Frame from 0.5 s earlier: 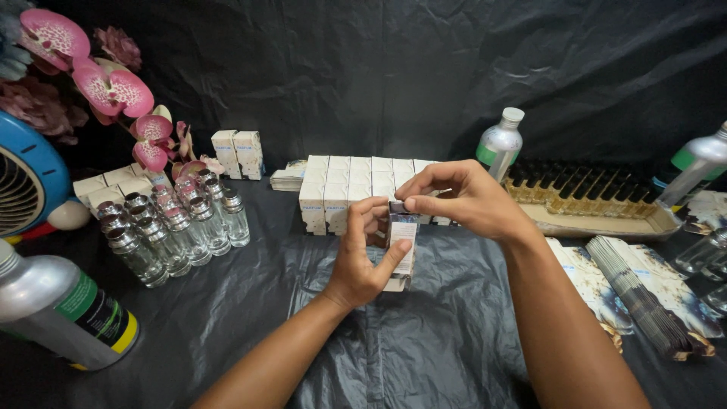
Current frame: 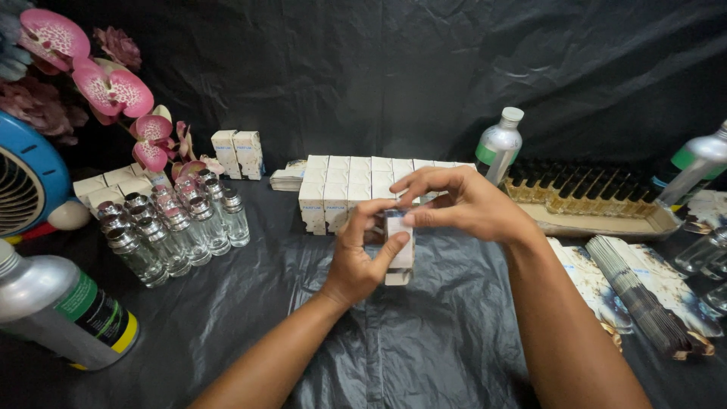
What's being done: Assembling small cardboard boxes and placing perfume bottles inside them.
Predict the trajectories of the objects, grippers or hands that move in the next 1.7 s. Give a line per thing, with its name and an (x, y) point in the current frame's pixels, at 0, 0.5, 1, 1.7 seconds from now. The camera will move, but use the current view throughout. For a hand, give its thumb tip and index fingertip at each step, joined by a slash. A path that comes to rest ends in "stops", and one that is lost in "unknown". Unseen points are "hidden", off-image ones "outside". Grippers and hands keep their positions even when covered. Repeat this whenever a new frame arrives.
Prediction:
small white printed cardboard perfume box: (399, 244) (402, 212) (428, 223) (507, 229)
left hand: (405, 234)/(394, 205) (390, 228)/(368, 192) (431, 251)/(423, 213) (511, 257)/(496, 226)
right hand: (402, 222)/(398, 206) (419, 224)/(418, 164) (444, 236)/(439, 168) (553, 189)/(551, 180)

